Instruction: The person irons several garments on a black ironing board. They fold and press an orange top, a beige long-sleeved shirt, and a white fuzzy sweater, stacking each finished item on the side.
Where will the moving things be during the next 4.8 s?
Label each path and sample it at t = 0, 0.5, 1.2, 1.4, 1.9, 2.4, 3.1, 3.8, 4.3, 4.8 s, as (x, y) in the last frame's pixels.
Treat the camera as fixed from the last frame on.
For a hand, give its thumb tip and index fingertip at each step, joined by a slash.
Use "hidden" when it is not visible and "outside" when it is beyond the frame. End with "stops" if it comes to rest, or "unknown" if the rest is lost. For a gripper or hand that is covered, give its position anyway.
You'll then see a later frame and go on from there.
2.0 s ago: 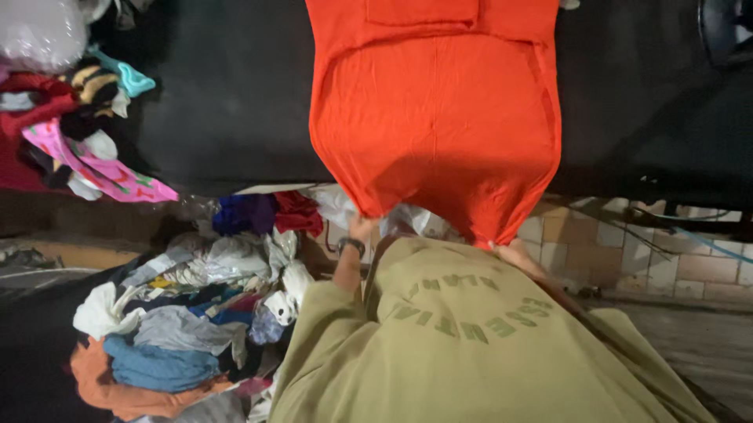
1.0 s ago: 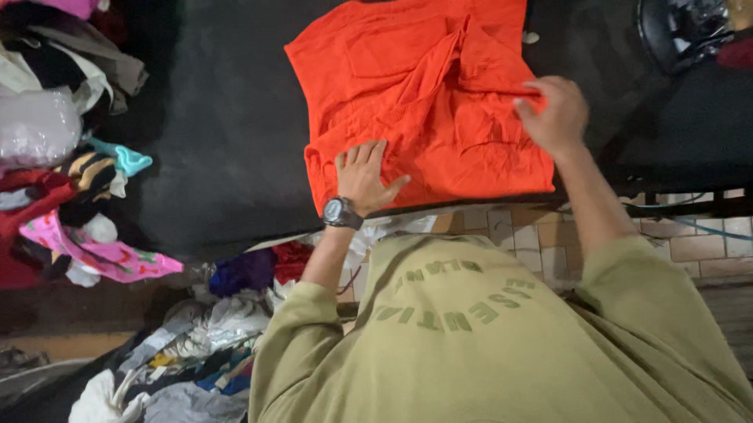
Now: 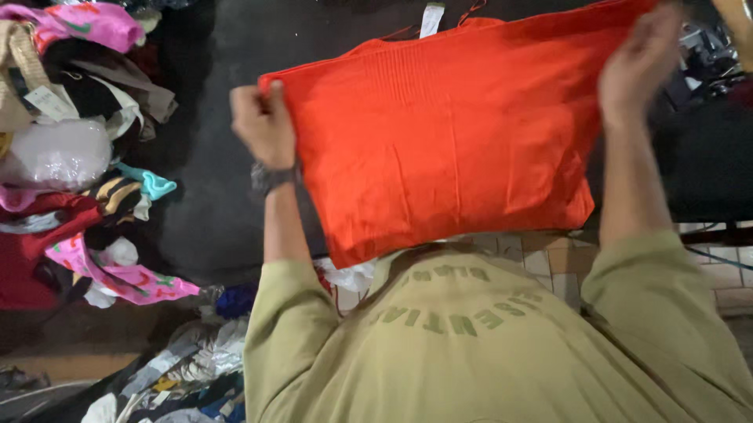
orange knit top: (447, 135) (435, 138) (437, 146) (445, 157) (439, 153) (443, 153) (427, 89) (423, 97) stops
steam iron with wooden handle: (712, 65) (712, 65) (712, 65) (712, 65) (712, 65) (712, 65) (712, 65) (696, 57) (543, 50) (507, 69)
left hand: (278, 81)/(266, 100) (303, 79)/(294, 87) (353, 240)/(344, 244) (337, 244)/(336, 248) (346, 254)/(347, 252) (317, 276)/(308, 261) (299, 64)/(296, 65) (329, 155)/(322, 158) (329, 142)/(321, 142) (326, 162)/(302, 149)
right hand: (650, 35)/(636, 33) (574, 44)/(580, 43) (563, 211)/(573, 213) (582, 206)/(581, 210) (560, 221)/(561, 224) (632, 228)/(635, 219) (562, 7)/(569, 8) (723, 65)/outside (561, 49)/(563, 14) (519, 75)/(512, 48)

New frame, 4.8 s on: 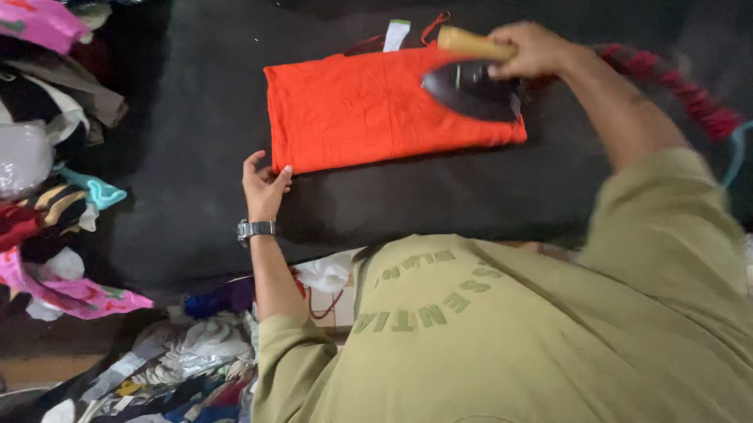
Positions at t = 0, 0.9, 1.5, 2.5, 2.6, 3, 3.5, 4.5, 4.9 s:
orange knit top: (388, 108) (388, 108) (388, 108) (388, 108) (388, 108) (388, 108) (388, 108) (373, 33) (410, 118)
steam iron with wooden handle: (473, 82) (404, 84) (381, 144) (283, 76) (287, 88) (303, 175) (566, 110) (611, 89) (611, 89)
left hand: (291, 164)/(266, 149) (300, 167)/(277, 146) (284, 76)/(280, 62) (308, 168)/(307, 174) (302, 175)/(298, 178) (230, 112)/(229, 115) (292, 161)/(271, 153) (291, 125)/(297, 95) (328, 187)/(325, 159)
right hand: (489, 85)/(484, 55) (419, 79)/(411, 46) (403, 145)/(386, 119) (294, 68)/(266, 31) (298, 86)/(269, 54) (337, 190)/(294, 179) (586, 110)/(611, 68) (528, 19)/(541, 2) (530, 125)/(555, 116)

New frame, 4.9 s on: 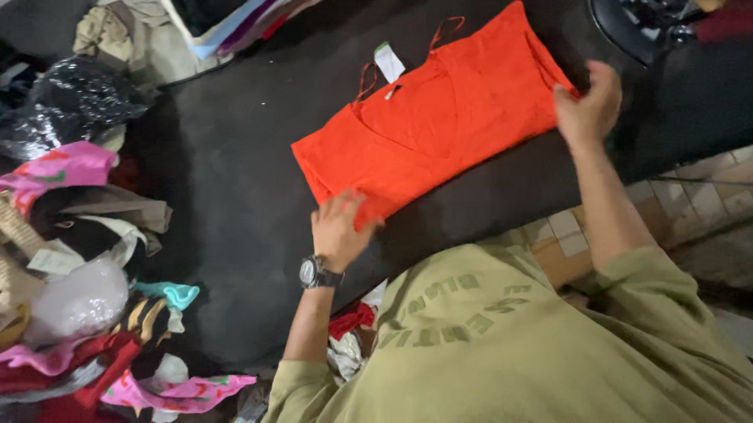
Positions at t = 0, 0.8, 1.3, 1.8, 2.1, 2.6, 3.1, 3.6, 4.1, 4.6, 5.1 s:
steam iron with wooden handle: (645, 24) (624, 20) (472, 49) (488, 110) (473, 122) (394, 111) (413, 179) (317, 165) (370, 233) (564, 83) (566, 69)
left hand: (374, 217)/(361, 191) (305, 136)/(287, 141) (294, 137)/(290, 150) (378, 136)/(353, 118) (394, 166)/(368, 138) (370, 222)/(355, 220) (368, 222)/(362, 221) (361, 237)/(356, 236) (298, 184)/(294, 171) (413, 124)/(403, 112) (448, 33)/(440, 38)
right hand: (553, 82)/(578, 64) (625, 16)/(656, 7) (481, 35)/(471, 2) (513, 100)/(499, 80) (500, 108)/(499, 90) (413, 83)/(408, 62) (459, 146)/(442, 132) (332, 135)/(326, 122) (414, 223)/(402, 215) (588, 68)/(605, 52) (583, 81)/(598, 67)

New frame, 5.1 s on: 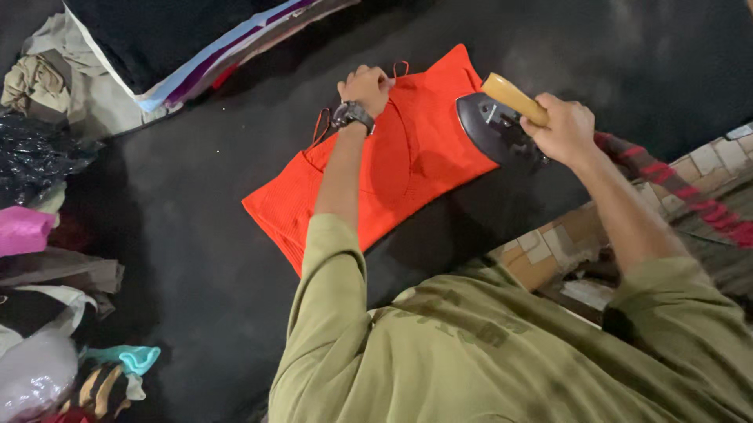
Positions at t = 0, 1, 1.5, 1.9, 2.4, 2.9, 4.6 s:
orange knit top: (382, 165) (382, 165) (383, 161) (393, 162) outside outside outside
steam iron with wooden handle: (500, 123) (540, 87) (578, 52) stops
beige long-sleeved shirt: (73, 273) (73, 273) (73, 273) (73, 273) (73, 273) (73, 273) (331, 219)
left hand: (397, 78)/(389, 81) (302, 264)/(279, 265) (318, 242)/(305, 256) (296, 244)/(290, 232) (37, 31)/outside (80, 71)/(24, 80) (251, 310)/(225, 308)
right hand: (521, 118)/(533, 106) (557, 74)/(574, 57) (486, 126)/(507, 111) (502, 108)/(492, 97) outside outside (473, 136)/(469, 132)

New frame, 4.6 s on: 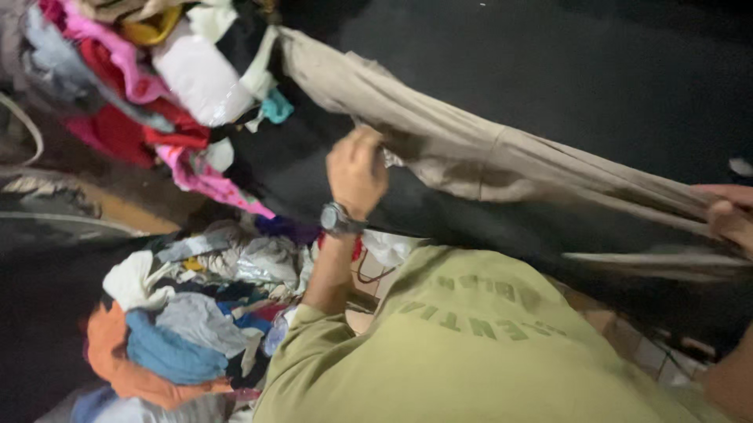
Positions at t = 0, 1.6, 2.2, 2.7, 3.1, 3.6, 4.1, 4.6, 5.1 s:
beige long-sleeved shirt: (482, 159) (562, 137) (537, 117) (500, 179) (541, 334) (489, 266) (516, 288) (528, 268) (587, 140)
left hand: (385, 157)/(377, 136) (476, 86)/(480, 47) (420, 144)/(409, 145) (598, 289)/(604, 268) outside (450, 287)/(489, 255) (577, 352)/(604, 366) (339, 234)/(319, 201) (490, 19)/(478, 9)
right hand: (686, 209)/(678, 204) (720, 273)/(728, 264) (689, 238)/(682, 234) (576, 315)/(575, 302) (599, 316)/(602, 304) (737, 370)/(745, 369) (532, 283)/(532, 268) outside outside

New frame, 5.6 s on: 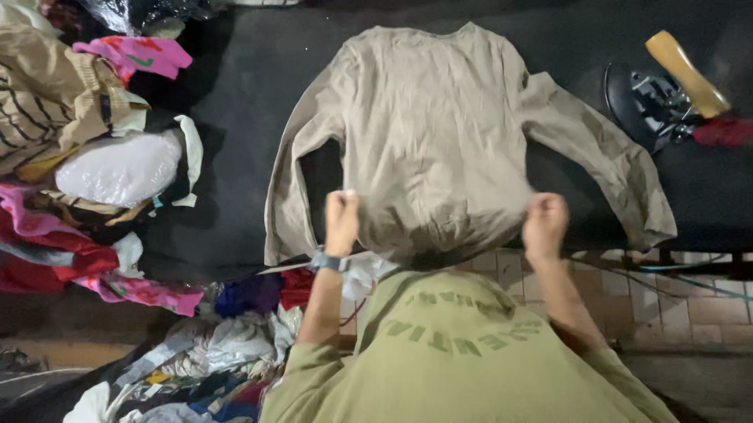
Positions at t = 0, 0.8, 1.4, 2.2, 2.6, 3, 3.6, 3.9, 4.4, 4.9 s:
beige long-sleeved shirt: (435, 147) (444, 154) (443, 148) (441, 142) (442, 162) (443, 140) (434, 143) (438, 141) (437, 146) (428, 147)
left hand: (350, 194)/(344, 196) (317, 125)/(302, 118) (372, 58)/(362, 55) (373, 45)/(355, 39) (345, 134)/(334, 124) (361, 125)/(371, 129) (349, 138)/(354, 139) (353, 96)/(346, 104) (357, 99)/(344, 110) (348, 99)/(341, 106)
right hand: (543, 195)/(541, 201) (569, 112)/(600, 94) (502, 38)/(508, 34) (504, 41)/(509, 33) (647, 181)/(658, 190) (679, 61)/(652, 50) (508, 72)/(507, 64) (529, 76)/(534, 60) (471, 110)/(465, 94) (398, 126)/(393, 100)

